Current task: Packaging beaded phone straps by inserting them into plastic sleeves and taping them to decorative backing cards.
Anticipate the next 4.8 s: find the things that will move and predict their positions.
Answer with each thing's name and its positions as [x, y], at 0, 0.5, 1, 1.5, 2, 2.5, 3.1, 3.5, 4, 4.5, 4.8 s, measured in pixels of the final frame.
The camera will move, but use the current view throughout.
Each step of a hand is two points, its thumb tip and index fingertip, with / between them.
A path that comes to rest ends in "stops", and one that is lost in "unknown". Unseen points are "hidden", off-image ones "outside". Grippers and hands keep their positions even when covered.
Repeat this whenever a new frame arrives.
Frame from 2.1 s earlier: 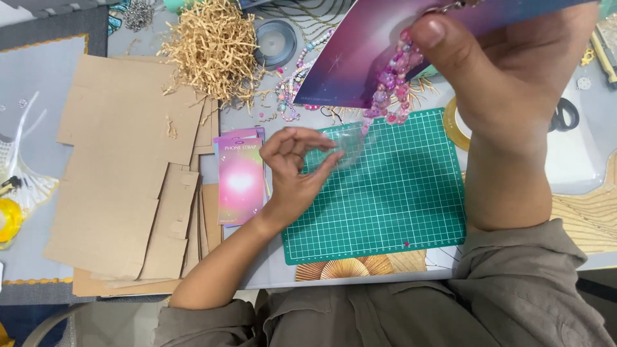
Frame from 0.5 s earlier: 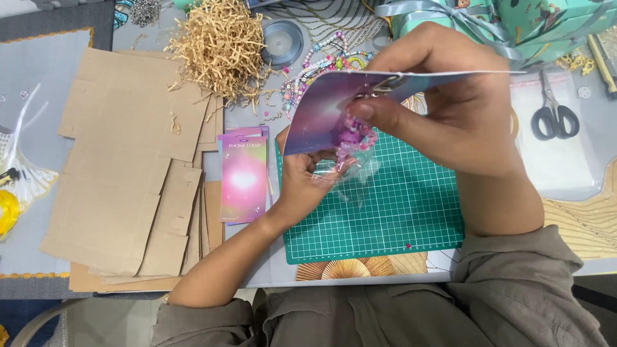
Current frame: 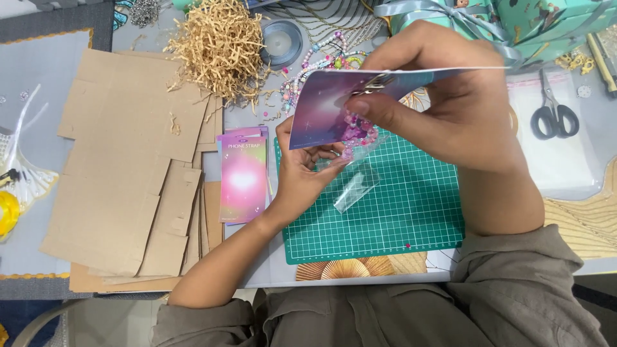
purple backing card with pink beaded key chain: [352, 104] [356, 89] [352, 92] [350, 108] [337, 109] [340, 115] [332, 136] [334, 152] [355, 72] stops
single clear plastic sleeve: [353, 181] [354, 176] [350, 174] [349, 181] [346, 176] [344, 169] [337, 163] [335, 156] [352, 78] stops
left hand: [347, 163]/[309, 125] [345, 159]/[311, 125] [341, 158]/[311, 126] [345, 161]/[319, 130] [345, 159]/[321, 131] [336, 151]/[312, 125] [328, 142]/[303, 123] [324, 139]/[307, 121] [317, 130]/[315, 115] [309, 124]/[301, 119] [302, 124]/[302, 124]
right hand: [353, 101]/[367, 78] [350, 90]/[365, 75] [343, 90]/[360, 68] [345, 102]/[361, 91] [336, 105]/[349, 90] [339, 115]/[351, 94] [349, 109]/[340, 89] [344, 123]/[341, 116] [392, 44]/[386, 25] [390, 65]/[382, 48] [394, 62]/[386, 52]

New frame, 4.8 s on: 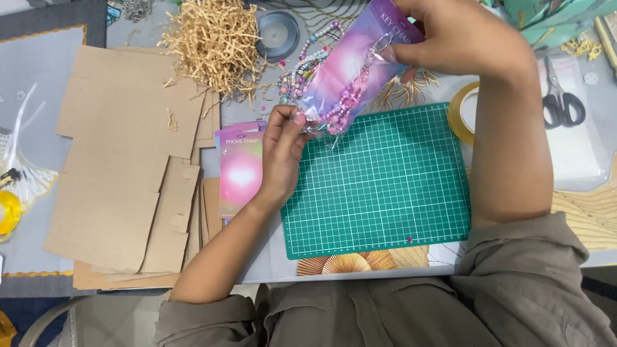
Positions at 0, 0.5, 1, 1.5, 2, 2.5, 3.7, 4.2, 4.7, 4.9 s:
purple backing card with pink beaded key chain: [354, 69] [346, 127] [340, 135] [334, 127] [360, 150] [322, 133] [326, 133] [332, 132] [338, 131] [338, 133]
single clear plastic sleeve: [351, 74] [346, 127] [342, 135] [338, 127] [360, 149] [321, 131] [325, 130] [332, 128] [339, 126] [339, 127]
left hand: [300, 120]/[301, 120] [294, 139]/[290, 127] [304, 149]/[298, 127] [317, 156]/[296, 127] [306, 150]/[325, 148] [322, 154]/[324, 141] [335, 163]/[315, 137] [345, 170]/[325, 140] [348, 173]/[322, 142] [347, 175]/[322, 142]
right hand: [394, 55]/[386, 45] [377, 130]/[370, 102] [379, 123]/[379, 116] [385, 114]/[379, 96] [385, 110]/[375, 101] [356, 158]/[346, 145] [350, 160]/[349, 145] [348, 169]/[342, 137] [346, 170]/[341, 144] [346, 169]/[342, 146]

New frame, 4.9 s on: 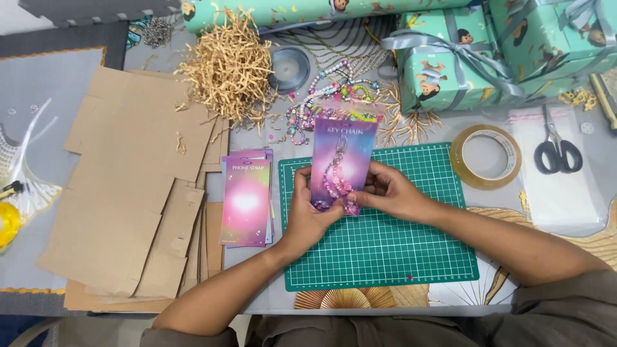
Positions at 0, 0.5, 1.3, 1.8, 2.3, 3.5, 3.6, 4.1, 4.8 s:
purple backing card with pink beaded key chain: [341, 164] [344, 151] [336, 157] [348, 149] [339, 142] [331, 134] [333, 134] [320, 135] [320, 138]
single clear plastic sleeve: [342, 159] [345, 147] [335, 153] [347, 145] [339, 138] [330, 130] [332, 130] [319, 130] [319, 133]
left hand: [349, 205]/[325, 172] [345, 197]/[336, 170] [338, 195]/[326, 164] [328, 153]/[324, 138] [352, 177]/[336, 156] [354, 176]/[332, 146] [350, 171]/[331, 145] [320, 154]/[315, 141] [316, 161]/[316, 151]
right hand: [348, 200]/[345, 177] [361, 179]/[357, 169] [356, 192]/[355, 170] [361, 176]/[363, 162] [364, 176]/[366, 153] [362, 178]/[362, 147] [361, 179]/[361, 149] [360, 181]/[358, 155] [366, 177]/[360, 157]

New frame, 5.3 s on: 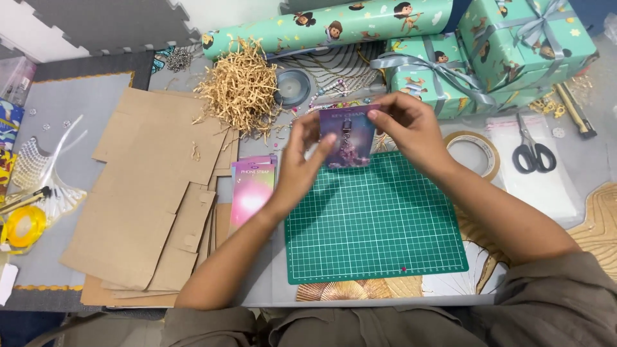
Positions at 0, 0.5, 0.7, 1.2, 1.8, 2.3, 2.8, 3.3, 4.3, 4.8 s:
purple backing card with pink beaded key chain: [346, 137] [343, 138] [343, 139] [343, 145] [342, 161] [342, 169] [353, 190] [350, 197] [347, 189] [348, 192]
single clear plastic sleeve: [346, 133] [344, 131] [344, 133] [343, 137] [342, 161] [342, 169] [353, 190] [350, 197] [347, 189] [348, 192]
left hand: [336, 138]/[329, 119] [341, 124]/[337, 114] [334, 124]/[327, 108] [324, 123]/[319, 103] [338, 154]/[327, 139] [335, 155]/[326, 150] [331, 148]/[332, 144] [329, 160]/[329, 159] [312, 154]/[311, 155] [329, 161]/[327, 156]
right hand: [369, 115]/[371, 111] [372, 114]/[373, 107] [374, 115]/[383, 98] [362, 135]/[363, 120] [364, 139]/[363, 133] [369, 137]/[370, 136] [365, 147]/[360, 137] [359, 159]/[354, 153] [364, 154]/[360, 150] [359, 159]/[355, 147]

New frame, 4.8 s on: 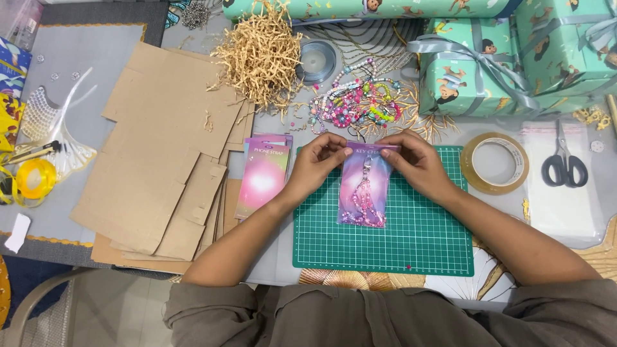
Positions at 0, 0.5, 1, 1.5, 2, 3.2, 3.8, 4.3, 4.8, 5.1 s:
purple backing card with pink beaded key chain: [365, 185] [361, 184] [363, 189] [365, 189] [369, 199] [372, 210] stops
single clear plastic sleeve: [365, 185] [361, 184] [363, 189] [365, 189] [369, 199] [372, 210] stops
roll of clear tape: [495, 163] [495, 163] [495, 163] [493, 157] [427, 122] [382, 176] [367, 63] stops
black-handled scissors: [563, 159] [563, 159] [563, 159] [563, 159] [563, 159] [563, 159] [563, 159] [533, 161] [524, 164] [590, 166]
stack of clear plastic sleeves: [561, 180] [561, 180] [561, 180] [561, 180] [561, 180] [478, 162] [468, 173] [464, 167] [473, 169] [488, 177]
left hand: [349, 151]/[347, 145] [349, 147]/[346, 145] [345, 154]/[345, 148] [342, 151]/[344, 151] [350, 162]/[352, 160] [360, 171]/[366, 158] [364, 44]/[357, 43] [455, 182]/[441, 150] [458, 191]/[471, 160] [463, 188]/[477, 170]
right hand: [383, 153]/[380, 139] [383, 150]/[378, 141] [383, 154]/[381, 136] [455, 164]/[481, 155] [412, 154]/[422, 143] [441, 139]/[433, 139] [484, 140]/[474, 146] [516, 152]/[512, 147] [537, 181]/[542, 150] [604, 180]/[601, 160]

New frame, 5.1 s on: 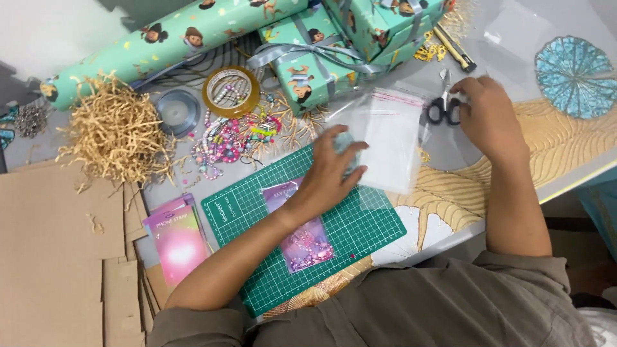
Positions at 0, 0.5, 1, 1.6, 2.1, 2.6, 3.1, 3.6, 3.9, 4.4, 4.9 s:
purple backing card with pink beaded key chain: [299, 227] [299, 227] [299, 227] [299, 227] [299, 227] [299, 227] [299, 227] [299, 227] [299, 227] [306, 222] [383, 136]
single clear plastic sleeve: [299, 227] [299, 227] [299, 227] [299, 227] [299, 227] [299, 227] [299, 227] [299, 227] [299, 227] [306, 222] [383, 136]
stack of clear plastic sleeves: [388, 140] [386, 142] [389, 160] [385, 149] [369, 131] [369, 140] [368, 147] [403, 134] [365, 147] [367, 178] [367, 178]
left hand: [362, 168]/[365, 148] [354, 146]/[345, 125] [356, 148]/[350, 124] [371, 148]/[333, 110] [360, 142]/[347, 125] [360, 147]/[350, 137] [367, 145]/[353, 136] [309, 183]/[310, 165] [274, 196]/[268, 189] [271, 195]/[273, 196] [290, 217]/[293, 201]
right hand: [462, 106]/[451, 91] [411, 117]/[414, 102] [398, 141]/[406, 119] [389, 116]/[409, 78] [382, 132]/[395, 98] [384, 124]/[396, 99] [371, 143]/[375, 110] [416, 123]/[422, 96] [368, 152]/[366, 116] [315, 190]/[314, 188] [381, 103]/[386, 100]

